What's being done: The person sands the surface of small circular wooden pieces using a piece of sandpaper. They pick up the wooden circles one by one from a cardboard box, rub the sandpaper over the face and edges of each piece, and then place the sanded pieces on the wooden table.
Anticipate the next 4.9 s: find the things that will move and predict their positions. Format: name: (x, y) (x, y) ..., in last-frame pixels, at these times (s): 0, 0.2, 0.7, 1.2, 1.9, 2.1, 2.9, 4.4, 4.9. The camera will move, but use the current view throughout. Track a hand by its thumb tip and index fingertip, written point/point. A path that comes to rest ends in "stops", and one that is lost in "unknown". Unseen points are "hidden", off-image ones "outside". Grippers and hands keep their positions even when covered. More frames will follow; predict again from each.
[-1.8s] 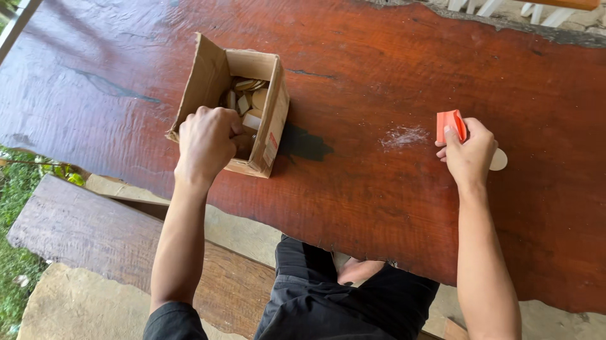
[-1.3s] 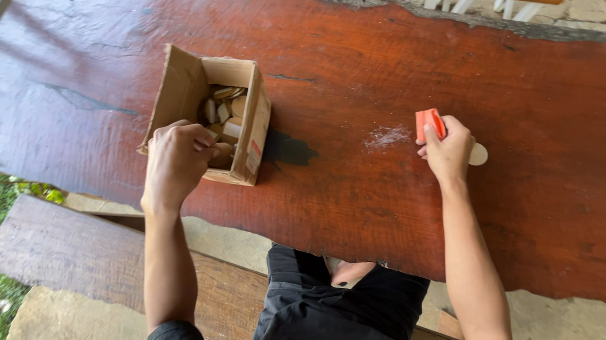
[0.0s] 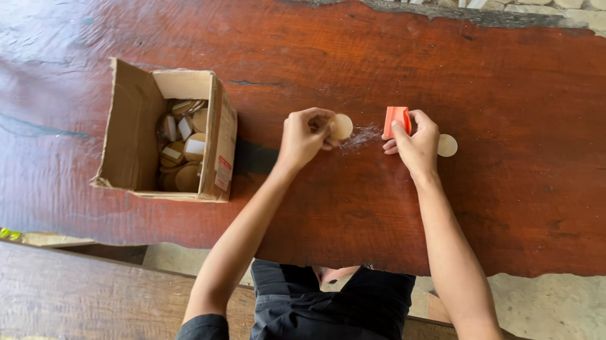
folded orange sandpaper: (397, 121) (396, 122) (380, 122) (376, 126) (379, 126) (379, 127) (370, 132) (385, 125) (376, 127)
round wooden disc: (339, 127) (354, 115) (360, 118) stops
left hand: (333, 125)/(334, 116) (349, 116)/(348, 110) (358, 119)/(354, 120) stops
right hand: (397, 122)/(395, 120) (396, 122)/(395, 121) (374, 125)/(382, 108) (368, 124)/(373, 123) (372, 121)/(376, 133) (371, 121)/(375, 133) (367, 125)/(370, 137) (376, 122)/(379, 131) (371, 124)/(375, 133)

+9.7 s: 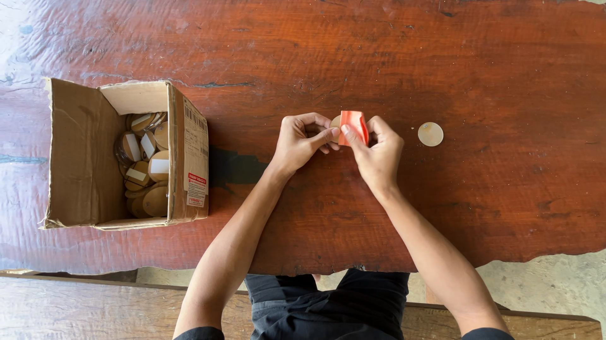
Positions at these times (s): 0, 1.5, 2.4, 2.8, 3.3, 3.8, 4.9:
round wooden disc: (344, 129) (345, 133) (345, 136) (344, 137) (346, 139) (346, 140) (344, 144)
left hand: (339, 131)/(336, 131) (341, 134)/(339, 133) (341, 137)/(340, 135) (342, 138)/(340, 137) (342, 139)/(341, 138) (342, 141)/(341, 140) (342, 147)/(340, 144)
right hand: (348, 123)/(362, 137) (349, 122)/(362, 135) (347, 122)/(359, 127) (345, 122)/(356, 127) (351, 120)/(362, 124) (348, 123)/(358, 126) (343, 125)/(354, 128)

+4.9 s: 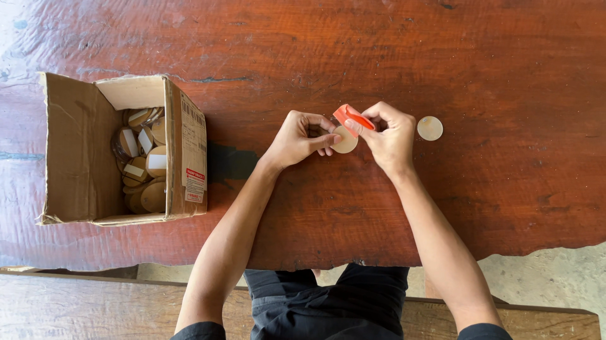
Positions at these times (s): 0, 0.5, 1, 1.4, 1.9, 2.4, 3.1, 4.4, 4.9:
folded orange sandpaper: (352, 119) (343, 128) (347, 119) (348, 118) (360, 115) (358, 116) (365, 115) (357, 120) (350, 125)
round wooden disc: (344, 139) (342, 141) (343, 136) (342, 131) (342, 129) (341, 128) (341, 125) (341, 120) (341, 117)
left hand: (341, 141)/(340, 139) (342, 141)/(339, 139) (340, 137)/(339, 134) (339, 132)/(336, 130) (338, 131)/(337, 128) (338, 129)/(336, 127) (338, 128)/(334, 126) (338, 121)/(334, 121) (337, 121)/(333, 120)
right hand: (343, 120)/(354, 122) (337, 124)/(348, 126) (343, 118)/(355, 123) (345, 117)/(357, 123) (352, 113)/(363, 121) (350, 115)/(360, 123) (356, 113)/(365, 121) (353, 119)/(360, 128) (351, 122)/(355, 130)

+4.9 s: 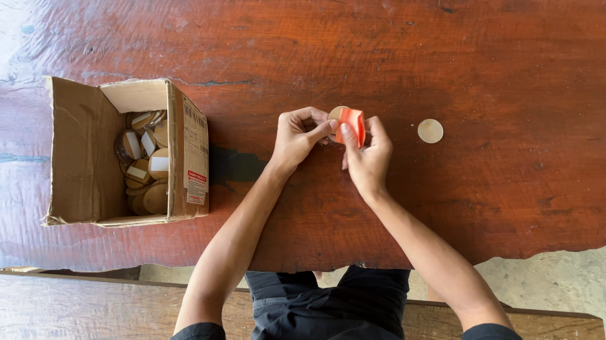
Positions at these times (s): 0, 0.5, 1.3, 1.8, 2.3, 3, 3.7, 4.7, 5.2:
folded orange sandpaper: (350, 127) (349, 127) (347, 132) (347, 133) (361, 126) (349, 129) (361, 153) (448, 118) (466, 125)
round wooden disc: (341, 119) (341, 118) (342, 117) (340, 116) (340, 115) (342, 115) (404, 117) (425, 128) (435, 134)
left hand: (337, 122)/(334, 121) (337, 122)/(333, 121) (336, 121)/(332, 119) (335, 120)/(332, 119) (336, 119)/(333, 118) (337, 120)/(334, 118) (400, 116)/(403, 108) (432, 141)/(432, 138) (264, 138)/(266, 122)
right hand: (351, 124)/(355, 131) (346, 126)/(351, 132) (343, 128)/(342, 139) (341, 129)/(340, 140) (348, 125)/(346, 137) (342, 129)/(342, 142) (359, 148)/(356, 161) (432, 116)/(418, 132) (466, 125)/(450, 139)

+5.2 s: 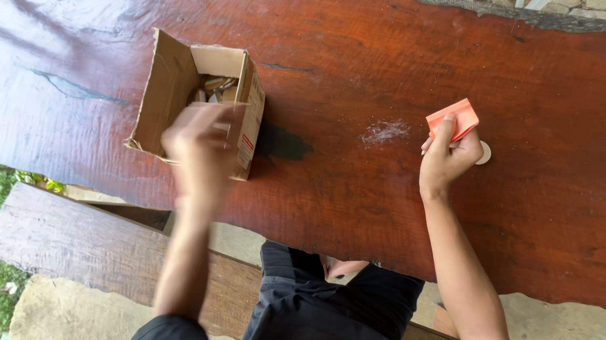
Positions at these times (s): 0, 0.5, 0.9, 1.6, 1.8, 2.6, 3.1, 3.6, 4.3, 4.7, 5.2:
folded orange sandpaper: (452, 120) (424, 115) (390, 110) (383, 110) (378, 110) (354, 121) (349, 126) (343, 131) (353, 124) stops
round wooden disc: hidden hidden hidden (171, 149) (274, 133) (331, 121) (337, 125) (335, 120) stops
left hand: (253, 130)/(254, 115) (187, 160)/(185, 152) (156, 182)/(153, 176) (152, 146)/(140, 144) (257, 136)/(262, 118) (327, 123)/(324, 120) (332, 128)/(328, 125) (330, 125)/(326, 123) stops
right hand: (452, 119)/(437, 134) (421, 115)/(410, 130) (390, 108)/(388, 133) (382, 107)/(383, 132) (379, 108)/(372, 127) (351, 120)/(348, 133) (343, 124)/(344, 134) stops

